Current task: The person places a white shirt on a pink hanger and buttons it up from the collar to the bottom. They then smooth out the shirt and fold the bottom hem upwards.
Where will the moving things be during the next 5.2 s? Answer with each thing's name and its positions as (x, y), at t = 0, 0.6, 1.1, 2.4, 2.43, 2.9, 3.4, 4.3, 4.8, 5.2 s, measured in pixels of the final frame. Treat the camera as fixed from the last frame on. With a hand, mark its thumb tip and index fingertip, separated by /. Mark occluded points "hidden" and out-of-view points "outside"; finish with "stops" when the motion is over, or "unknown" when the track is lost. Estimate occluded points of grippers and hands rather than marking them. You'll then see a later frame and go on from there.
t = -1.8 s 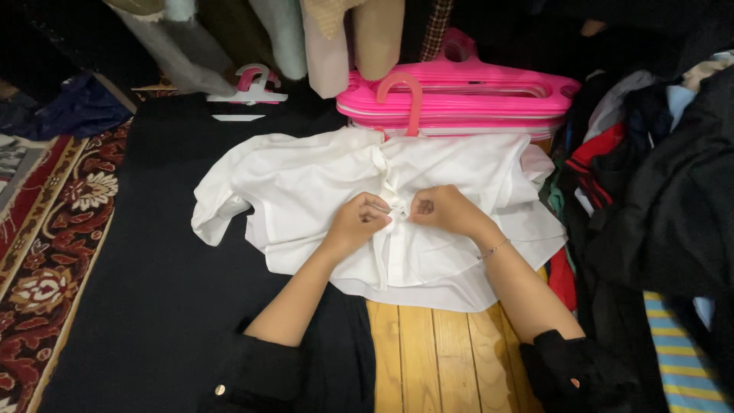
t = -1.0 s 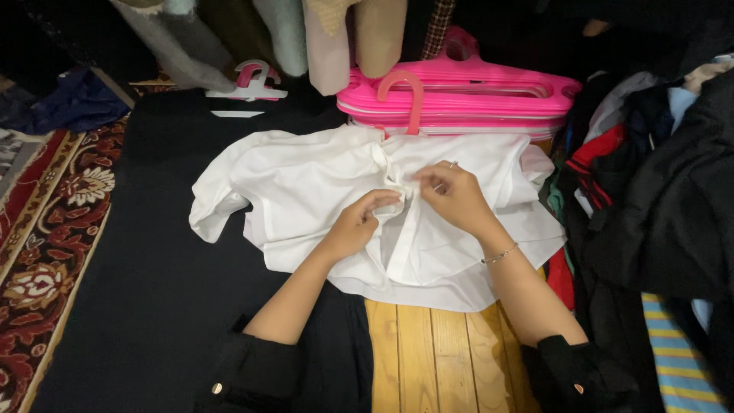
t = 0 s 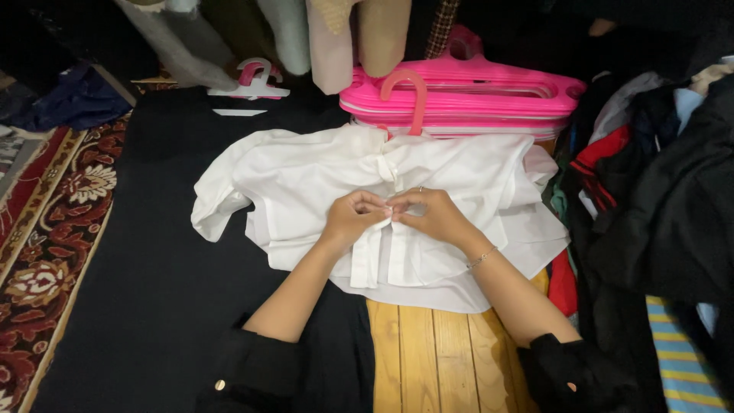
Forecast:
left hand: (387, 215)/(384, 202) (380, 227)/(386, 202) (382, 221)/(395, 204) (378, 204)/(381, 199) (378, 204)/(381, 200) (382, 203)/(385, 199) (384, 205)/(388, 201) (393, 220)/(393, 201) (386, 223)/(390, 203) (328, 171)/(335, 181)
right hand: (395, 219)/(388, 207) (392, 220)/(390, 216) (393, 219)/(393, 216) (395, 214)/(391, 210) (394, 214)/(391, 209) (389, 212)/(395, 193) (386, 212)/(395, 194) (395, 206)/(399, 206) (396, 207)/(398, 206) (463, 153)/(460, 161)

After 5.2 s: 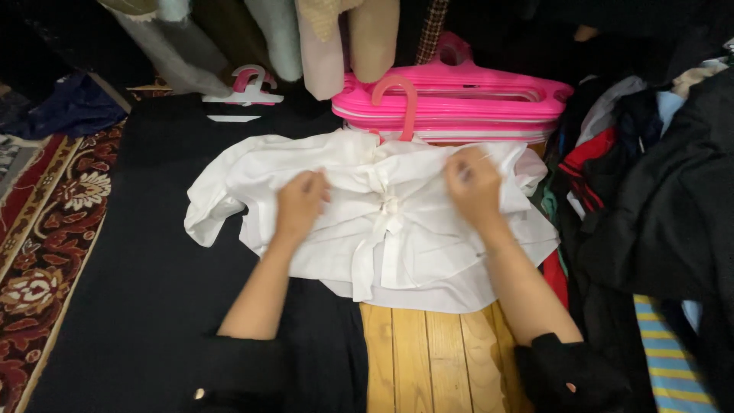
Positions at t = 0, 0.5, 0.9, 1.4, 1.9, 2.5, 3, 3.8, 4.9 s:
white button-up shirt: (384, 210) (381, 211) (379, 204) (382, 212) (375, 217) (377, 235) stops
left hand: (321, 175)/(328, 185) (266, 168)/(236, 178) (227, 148)/(205, 139) (248, 185)/(253, 176) (290, 206)/(300, 190) (238, 266)/(316, 181) (384, 214)/(374, 213) (377, 197)/(375, 191) (342, 196)/(329, 183)
right hand: (453, 156)/(451, 164) (498, 163)/(514, 143) (539, 141)/(536, 111) (521, 164)/(521, 157) (428, 255)/(413, 218) (428, 246)/(424, 243) (385, 272)/(383, 264) (386, 207)/(389, 190) (406, 208)/(410, 192)

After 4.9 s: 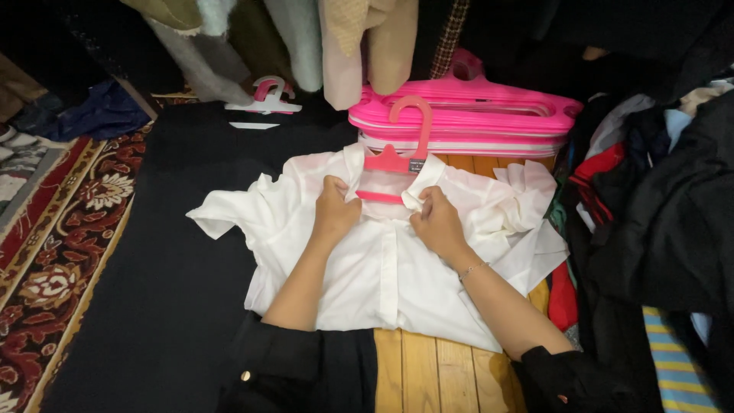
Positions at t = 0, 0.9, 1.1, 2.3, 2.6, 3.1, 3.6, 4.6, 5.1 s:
white button-up shirt: (389, 247) (388, 247) (389, 247) (387, 247) (387, 248) (388, 248) (388, 249) (385, 248) (343, 246)
coral-pink plastic hanger: (391, 164) (391, 164) (391, 164) (391, 164) (391, 164) (391, 164) (391, 164) (393, 163) (341, 160)
left hand: (356, 202)/(344, 190) (390, 222)/(383, 217) (385, 219)/(385, 211) (389, 224)/(386, 219) (387, 225)/(387, 219) (387, 224)/(386, 217) (389, 227)/(382, 224) (268, 177)/(247, 179) (197, 218)/(205, 217)
right hand: (417, 216)/(422, 201) (397, 222)/(392, 220) (398, 220)/(392, 217) (393, 225)/(395, 222) (395, 223)/(392, 219) (396, 223)/(390, 218) (393, 225)/(388, 222) (462, 185)/(474, 164) (411, 187)/(419, 177)

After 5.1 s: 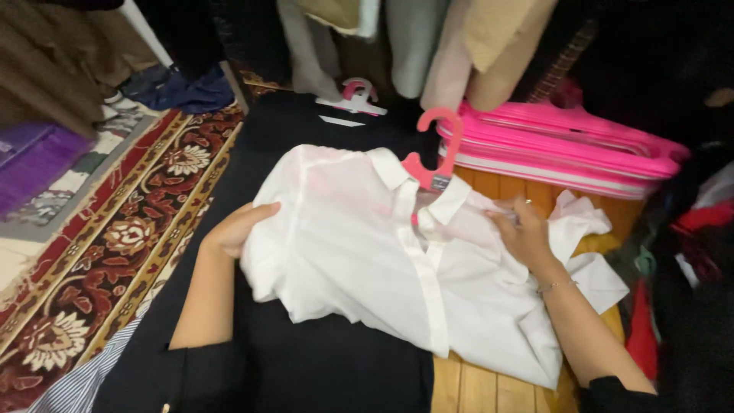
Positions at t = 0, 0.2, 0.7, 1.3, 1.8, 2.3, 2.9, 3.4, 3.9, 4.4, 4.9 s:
white button-up shirt: (413, 258) (373, 253) (345, 195) (352, 201) (357, 205) (358, 201) (335, 211) (327, 209) (329, 223) (311, 264) (300, 273)
coral-pink plastic hanger: (423, 176) (360, 167) (316, 99) (321, 110) (326, 120) stops
left hand: (286, 206)/(288, 206) (233, 191)/(242, 194) (208, 188)/(246, 192) (208, 190)/(244, 188) (294, 225)/(296, 215) (310, 214)/(303, 212) (157, 191)/(167, 190) (179, 202)/(188, 197) (221, 255)/(218, 216) (145, 289)/(144, 257) (113, 328)/(126, 308)
right hand: (485, 213)/(495, 205) (432, 195)/(437, 184) (382, 128)/(387, 121) (394, 137)/(397, 129) (386, 167)/(387, 158) (405, 277)/(418, 253) (477, 172)/(441, 181) (429, 241)/(430, 244) (388, 320)/(383, 287) (380, 332)/(383, 314) (397, 392)/(376, 381)

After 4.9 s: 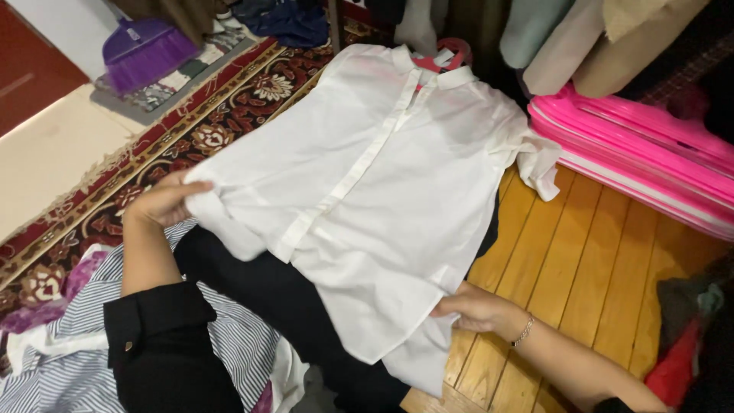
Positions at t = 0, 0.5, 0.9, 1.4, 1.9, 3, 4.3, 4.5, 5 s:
white button-up shirt: (361, 201) (345, 219) (359, 215) (359, 215) (370, 199) (373, 189) (372, 206) (363, 206) (381, 171)
left hand: (212, 190)/(221, 180) (181, 214)/(174, 192) (287, 162)/(287, 143) (399, 149)/(382, 125) (398, 150)/(383, 125) (401, 148)/(399, 129) (213, 235)/(187, 222) (191, 247)/(180, 257) (216, 231)/(207, 199)
right hand: (428, 314)/(411, 302) (424, 348)/(423, 371) (454, 215)/(454, 218) (446, 152)/(456, 146) (455, 121)/(477, 96) (466, 96)/(473, 86) (332, 340)/(307, 293) (315, 377)/(298, 305) (352, 219)/(346, 222)

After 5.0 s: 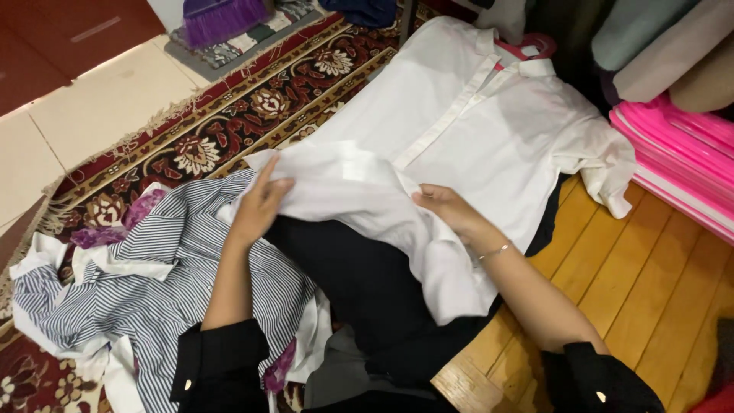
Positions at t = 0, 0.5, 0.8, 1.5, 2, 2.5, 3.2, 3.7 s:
white button-up shirt: (442, 155) (445, 148) (446, 151) (444, 150) (441, 160) (422, 188) (416, 190) (416, 193)
left hand: (284, 183)/(279, 152) (348, 210)/(360, 179) (392, 253)/(405, 201) (401, 255)/(402, 228) (283, 191)/(290, 192) (193, 248)/(225, 241) (259, 147)/(260, 145) (207, 152)/(234, 154)
right hand: (411, 195)/(404, 197) (399, 273)/(405, 245) (401, 223)/(404, 225) (407, 250)/(406, 250) (390, 298)/(384, 267) (399, 359)/(372, 354) (446, 226)/(446, 207) (402, 351)/(377, 354)

